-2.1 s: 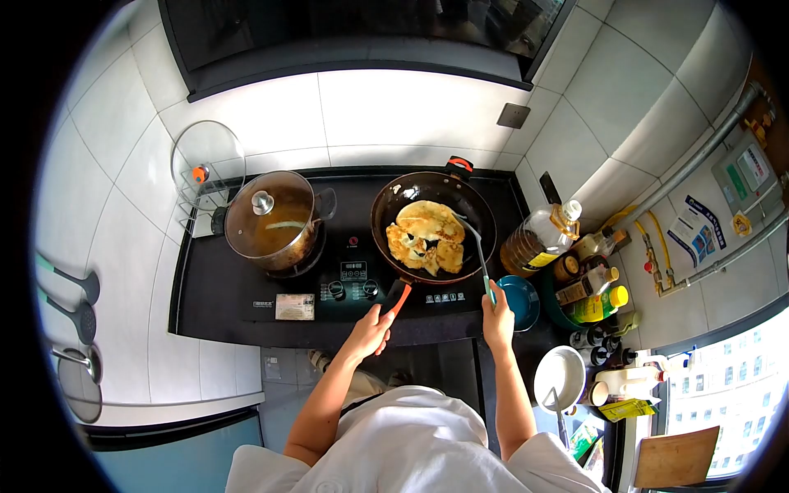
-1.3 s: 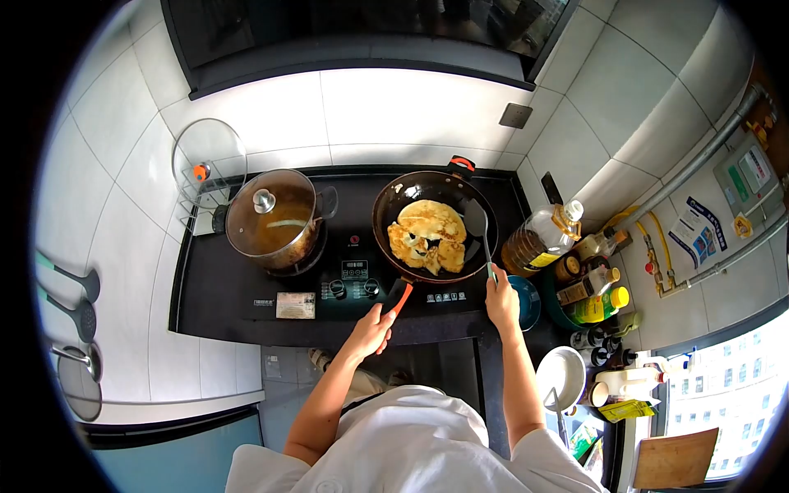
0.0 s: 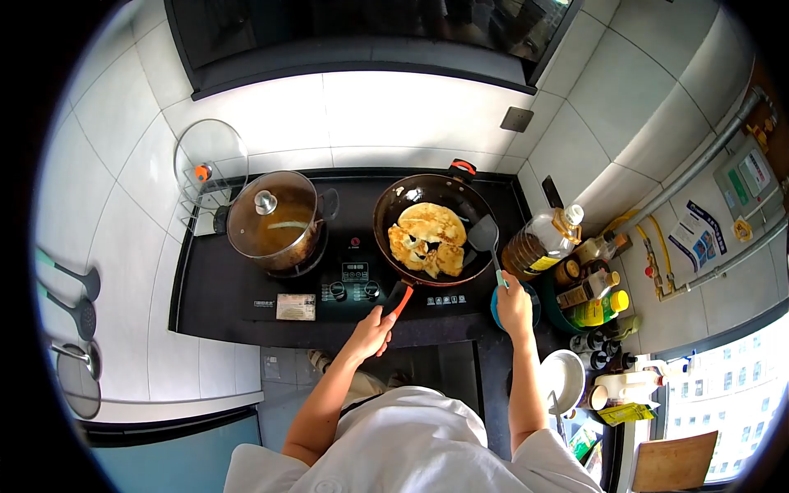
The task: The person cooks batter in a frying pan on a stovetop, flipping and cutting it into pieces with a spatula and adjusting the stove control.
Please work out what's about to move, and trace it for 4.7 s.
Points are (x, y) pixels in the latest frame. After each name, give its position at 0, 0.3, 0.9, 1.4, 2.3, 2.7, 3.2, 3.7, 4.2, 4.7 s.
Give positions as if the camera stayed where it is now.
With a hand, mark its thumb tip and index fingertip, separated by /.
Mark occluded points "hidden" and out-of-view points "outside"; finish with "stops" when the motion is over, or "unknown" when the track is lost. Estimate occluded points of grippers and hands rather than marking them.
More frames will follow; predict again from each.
spatula with teal handle: (492, 250) (491, 249) (478, 258) (459, 258) (440, 242) (447, 233) (460, 221) (459, 243) (465, 245) (454, 256)
black frying pan with orange handles: (435, 229) (435, 230) (436, 229) (435, 230) (429, 230) (419, 231) (417, 232) (427, 230) (431, 230) (434, 230)
large golden pancake piece: (433, 223) (433, 223) (430, 222) (428, 219) (424, 214) (421, 213) (404, 220) (412, 216) (413, 223) (426, 217)
right hand: (504, 287)/(506, 273) (502, 287)/(504, 274) (500, 280)/(494, 270) (489, 271)/(479, 266) (467, 261)/(466, 250) (493, 248)/(486, 243) (505, 240)/(498, 236) (485, 265)/(487, 258) (495, 270)/(497, 263) (489, 297)/(490, 287)

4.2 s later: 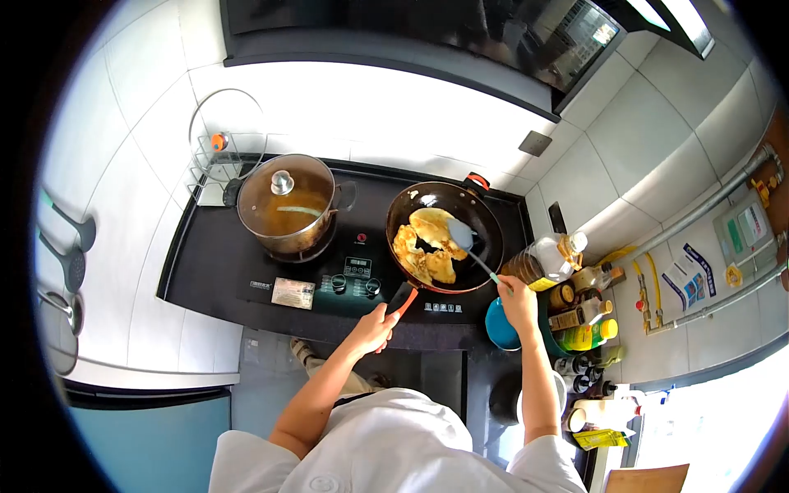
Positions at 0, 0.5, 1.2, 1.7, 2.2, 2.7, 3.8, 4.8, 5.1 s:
spatula with teal handle: (475, 256) (465, 265) (484, 277) (462, 276) (459, 269) (482, 274) (479, 256) (470, 260) (469, 262)
large golden pancake piece: (434, 227) (453, 223) stops
right hand: (501, 284)/(503, 277) (493, 308)/(495, 299) (513, 315)/(516, 301) (491, 317)/(492, 305) (480, 308)/(481, 296) (501, 312)/(503, 304) (491, 309)/(490, 282) (465, 315)/(479, 291) (471, 312)/(478, 294)

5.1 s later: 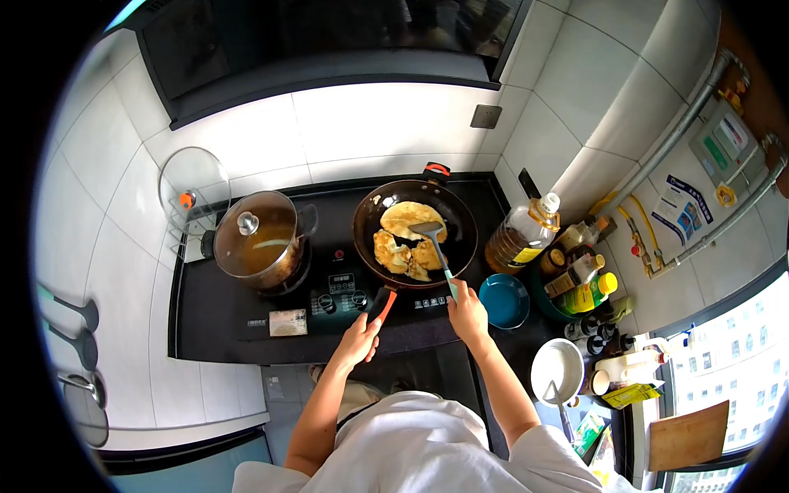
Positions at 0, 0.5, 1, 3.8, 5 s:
right hand: (453, 301)/(456, 282) (456, 287)/(458, 265) (456, 298)/(458, 277) unknown

